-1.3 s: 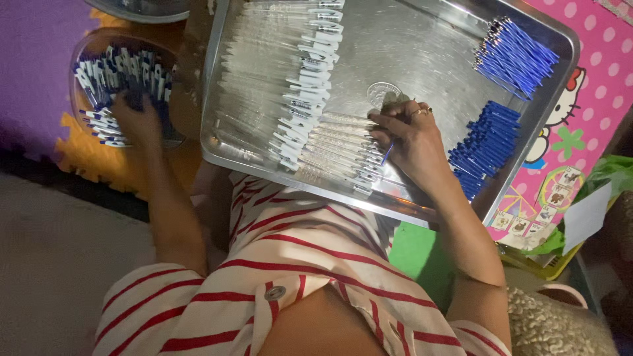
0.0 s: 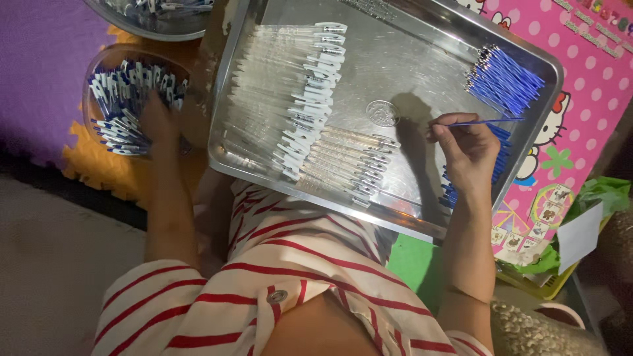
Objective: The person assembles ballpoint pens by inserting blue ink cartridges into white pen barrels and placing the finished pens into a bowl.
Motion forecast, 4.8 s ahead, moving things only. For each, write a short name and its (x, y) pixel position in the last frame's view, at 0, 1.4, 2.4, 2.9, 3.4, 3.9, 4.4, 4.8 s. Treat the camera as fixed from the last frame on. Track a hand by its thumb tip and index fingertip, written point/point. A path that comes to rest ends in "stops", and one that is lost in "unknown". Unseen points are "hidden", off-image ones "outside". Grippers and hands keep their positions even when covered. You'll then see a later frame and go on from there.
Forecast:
thin blue ink refill: (477, 122) (488, 215) (463, 224) (421, 213) (472, 163) (499, 170) (593, 225) (504, 202)
clear pen barrel with white clip: hidden (393, 164) (394, 170) (389, 159) (392, 183) (392, 188) (357, 184) (337, 171)
blue pen plunger: hidden (450, 127) (442, 142) (428, 119) (449, 155) (464, 160) (567, 158) (492, 162)
thin blue ink refill: hidden (396, 166) hidden hidden (397, 182) (398, 188) (365, 180) (343, 175)
left hand: (169, 105)/(159, 97) (393, 165)/(424, 130) (392, 173)/(417, 144) (388, 168)/(399, 133) (391, 183)/(412, 162) (391, 188)/(414, 171) (364, 181)/(390, 167) (349, 164)/(363, 144)
right hand: (434, 125)/(439, 120) (446, 190)/(463, 195) (415, 185)/(430, 192) (401, 182)/(403, 184) (441, 152)/(446, 150) (493, 152)/(472, 148) (571, 170)/(591, 155) (505, 171)/(505, 166)

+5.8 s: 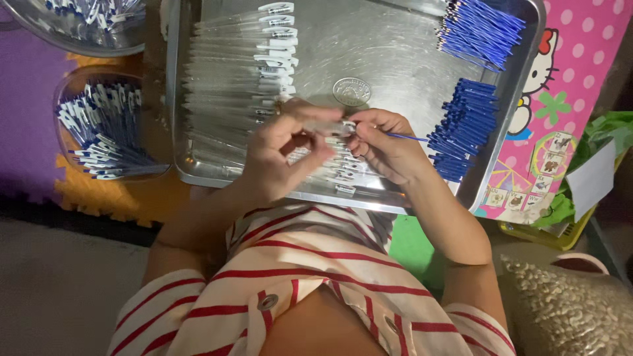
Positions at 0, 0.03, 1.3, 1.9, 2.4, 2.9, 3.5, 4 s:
thin blue ink refill: (401, 135) (400, 135) hidden (397, 150) (373, 138) (374, 135) (370, 134) (395, 149)
clear pen barrel with white clip: (326, 128) (327, 130) (267, 114) (324, 117) (319, 110) stops
left hand: (334, 152)/(338, 116) (330, 147)/(335, 118) (263, 112)/(268, 105) (294, 122)/(277, 91) (58, 110)/(38, 112) (138, 125)/(124, 122) (142, 125)/(131, 114) (154, 122)/(141, 113)
right hand: (359, 129)/(351, 121) (359, 130)/(350, 122) (511, 32)/(512, 16) (366, 121)/(368, 119) (359, 113)/(360, 108) (355, 112)/(357, 102) (355, 112)/(354, 103) (375, 123)/(374, 121)

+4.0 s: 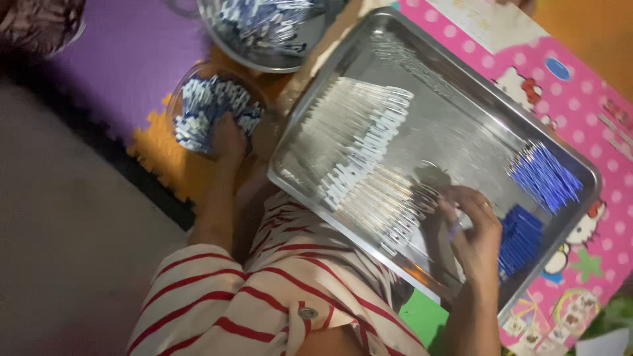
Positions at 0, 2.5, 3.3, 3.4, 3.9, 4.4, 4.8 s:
thin blue ink refill: (454, 229) hidden (475, 260) (481, 270) (549, 285) (529, 291) (526, 308)
clear pen barrel with white clip: hidden (522, 306) (403, 188) (407, 190) (435, 248) (431, 259) (434, 259)
blue pen plunger: hidden hidden (366, 156) (367, 149) (468, 205) (465, 221) (461, 221)
thin blue ink refill: hidden hidden (407, 191) (410, 192) (433, 251) (428, 264) (431, 264)
left hand: (238, 130)/(233, 119) (531, 333)/(539, 319) (426, 207)/(429, 195) (424, 207)/(428, 195) (431, 265)/(452, 221) (429, 279)/(454, 240) (427, 277)/(453, 237)
right hand: (444, 202)/(442, 200) outside/(524, 338) (444, 230)/(456, 220) (443, 236)/(454, 223) (532, 261)/(501, 236) (470, 268)/(478, 271) (466, 267)/(479, 272)

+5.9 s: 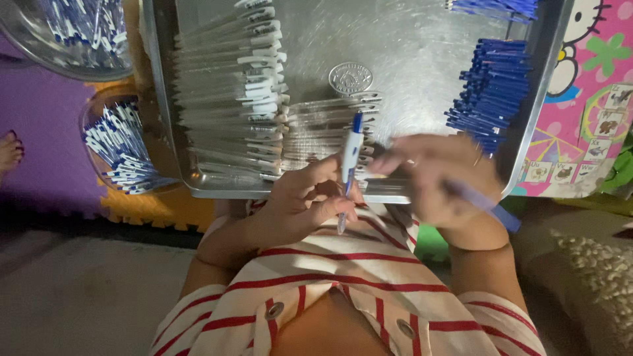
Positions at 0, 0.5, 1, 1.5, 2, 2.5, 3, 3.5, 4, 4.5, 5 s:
thin blue ink refill: (473, 198) (426, 117) (424, 128) (434, 125) (437, 116) (454, 109) (575, 47) (554, 61) (535, 74) (411, 111) (401, 103)
clear pen barrel with white clip: (348, 178) (356, 189) (354, 200) (351, 207) (359, 195) (350, 183) (326, 166) (311, 155) (318, 152) (328, 137) (307, 89)
blue pen plunger: (357, 124) (378, 131) (383, 146) (391, 144) (397, 138) (402, 128) (469, 78) (517, 42) hidden hidden hidden
thin blue ink refill: (347, 186) (354, 193) (354, 203) (350, 211) (346, 209) (336, 199) (313, 181) (295, 173) (292, 177) (287, 171) (284, 105)
left hand: (349, 202)/(358, 157) (355, 209)/(371, 181) (354, 220)/(370, 203) (347, 224)/(377, 187) (344, 219)/(373, 187) (334, 208)/(364, 175) (312, 188)/(338, 149) (295, 175)/(314, 132) (291, 181)/(317, 142) (283, 162)/(306, 140) (275, 128)/(279, 101)
right hand: (411, 164)/(398, 149) (422, 118)/(390, 105) (387, 132)/(385, 134) (402, 123)/(390, 125) (413, 109)/(407, 110) (428, 101)/(424, 97) (549, 12)/(550, 15) (539, 51)/(534, 38) (531, 60)/(528, 41) (360, 107)/(355, 94) (354, 100)/(343, 91)

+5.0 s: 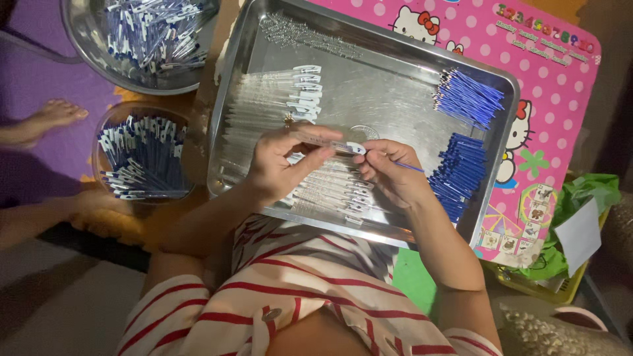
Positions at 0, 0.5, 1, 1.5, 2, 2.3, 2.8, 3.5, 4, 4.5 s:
thin blue ink refill: (404, 164) (410, 146) (410, 145) (450, 148) (520, 147) (483, 159) (423, 178) (395, 145) (394, 143) (403, 144)
clear pen barrel with white clip: (326, 142) (276, 102) (324, 135) (330, 33) (345, 26) (305, 109) (335, 139) (346, 139) stops
thin blue ink refill: (326, 142) (374, 138) (368, 143) (416, 108) (512, 82) (478, 96) hidden hidden hidden hidden
left hand: (331, 151)/(341, 132) (287, 106)/(293, 95) (333, 134)/(334, 140) (324, 33)/(325, 36) (341, 33)/(352, 37) (311, 110)/(319, 108) (337, 144)/(338, 134) (149, 129)/(144, 120) (178, 138)/(172, 138) (164, 139)/(163, 138)
right hand: (369, 154)/(362, 147) (380, 145)/(381, 137) (378, 148)/(377, 141) (430, 122)/(430, 115) (510, 113)/(513, 107) (503, 103)/(496, 98) (387, 149)/(391, 134) (373, 150)/(368, 139) (374, 148)/(367, 141) (397, 133)/(390, 125)

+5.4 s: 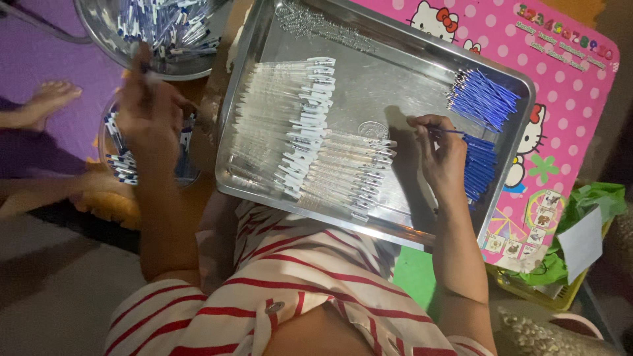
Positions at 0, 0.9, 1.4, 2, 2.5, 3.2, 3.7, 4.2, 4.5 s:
thin blue ink refill: (455, 133) (430, 148) (464, 180) (475, 204) (450, 206) (429, 217) (385, 237) (441, 168) (445, 170)
clear pen with white clip and blue plunger: (150, 79) (344, 166) (369, 161) (374, 181) (371, 168) (376, 161) (366, 154) (374, 181) (373, 182)
left hand: (158, 83)/(146, 50) (345, 152)/(368, 127) (367, 151)/(394, 128) (375, 164)/(404, 147) (362, 156)/(392, 132) (368, 163)/(389, 136) (356, 158)/(371, 134) (369, 172)/(380, 166) (371, 171)/(382, 171)
right hand: (422, 126)/(418, 123) (405, 155)/(416, 145) (424, 166)/(441, 169) (430, 188)/(450, 196) (390, 183)/(410, 187) (379, 178)/(384, 181) (362, 174)/(362, 178) (401, 155)/(404, 148) (400, 153)/(401, 152)

